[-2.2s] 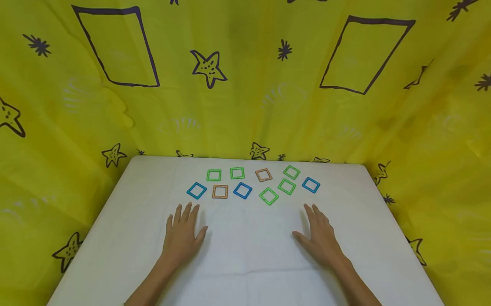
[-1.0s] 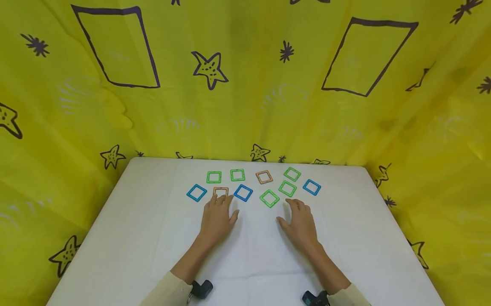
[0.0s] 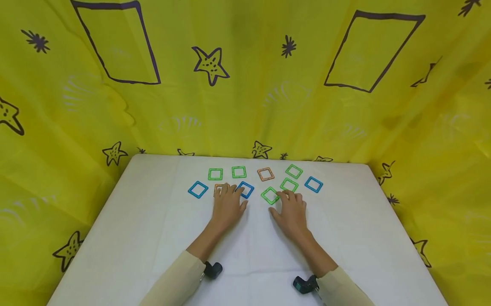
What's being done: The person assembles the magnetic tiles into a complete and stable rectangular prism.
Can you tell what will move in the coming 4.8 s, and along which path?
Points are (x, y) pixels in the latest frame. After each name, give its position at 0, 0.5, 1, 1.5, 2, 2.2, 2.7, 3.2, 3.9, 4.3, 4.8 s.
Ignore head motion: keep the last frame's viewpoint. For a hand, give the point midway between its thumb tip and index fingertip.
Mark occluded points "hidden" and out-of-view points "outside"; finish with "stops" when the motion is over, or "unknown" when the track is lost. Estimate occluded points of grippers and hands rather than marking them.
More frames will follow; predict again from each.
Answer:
blue square magnetic tile: (245, 190) (245, 190) (247, 194) (246, 200) (246, 202) (247, 203) stops
green square magnetic tile: (271, 195) (270, 195) (270, 196) (269, 198) (269, 200) (268, 201) (266, 204) stops
left hand: (249, 195) (249, 196) (249, 200) (247, 205) stops
right hand: (277, 201) (274, 199) (273, 203) (273, 206) (273, 206) (273, 206) (271, 207) (269, 208) (269, 207) (269, 207) (263, 204)

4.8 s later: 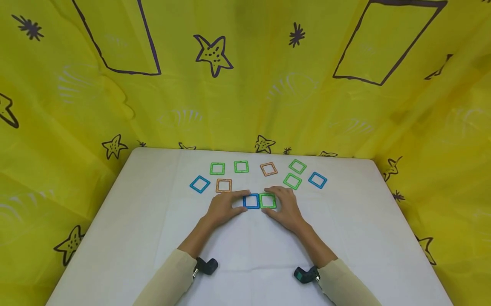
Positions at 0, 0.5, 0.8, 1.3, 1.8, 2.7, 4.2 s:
orange square magnetic tile: (224, 185) (224, 185) (224, 185) (224, 185) (224, 185) (224, 186) (228, 198)
left hand: (253, 201) (253, 201) (252, 201) (252, 201) (251, 200) (232, 188) (234, 197)

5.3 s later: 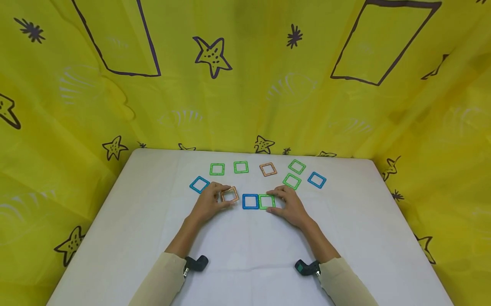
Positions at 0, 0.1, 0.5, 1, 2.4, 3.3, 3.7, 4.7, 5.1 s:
orange square magnetic tile: (229, 196) (230, 196) (229, 196) (233, 195) (236, 197) (240, 197) stops
left hand: (235, 196) (235, 196) (237, 195) (240, 197) (242, 199) (246, 197) stops

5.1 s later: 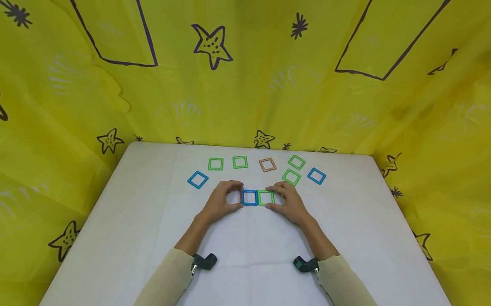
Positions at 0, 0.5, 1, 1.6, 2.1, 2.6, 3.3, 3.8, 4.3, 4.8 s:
right hand: (269, 198) (270, 199) (269, 198) (269, 197) (301, 179) (323, 174) (326, 177) (328, 178) stops

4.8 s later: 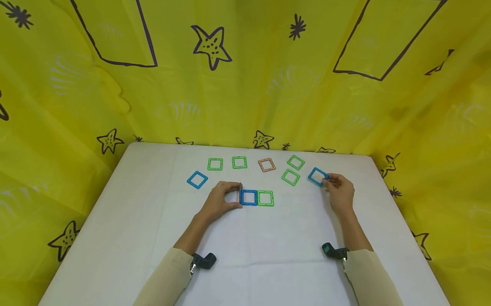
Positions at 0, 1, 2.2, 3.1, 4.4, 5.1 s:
blue square magnetic tile: (318, 177) (291, 186) (268, 194) (253, 196) (250, 200) (250, 199)
right hand: (329, 178) (301, 187) (278, 194) (265, 198) (260, 199) (260, 201)

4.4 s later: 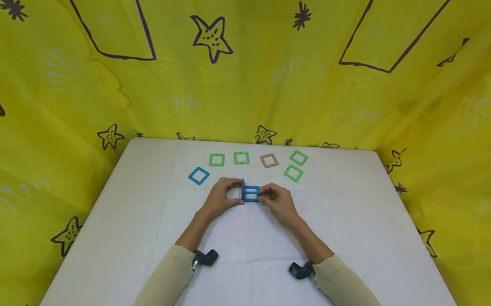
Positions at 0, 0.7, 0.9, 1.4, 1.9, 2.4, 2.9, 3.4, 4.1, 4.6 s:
right hand: (263, 196) (262, 198) (262, 198) (262, 198) (262, 199) (262, 199) (262, 199) (268, 196) (289, 178) (293, 179)

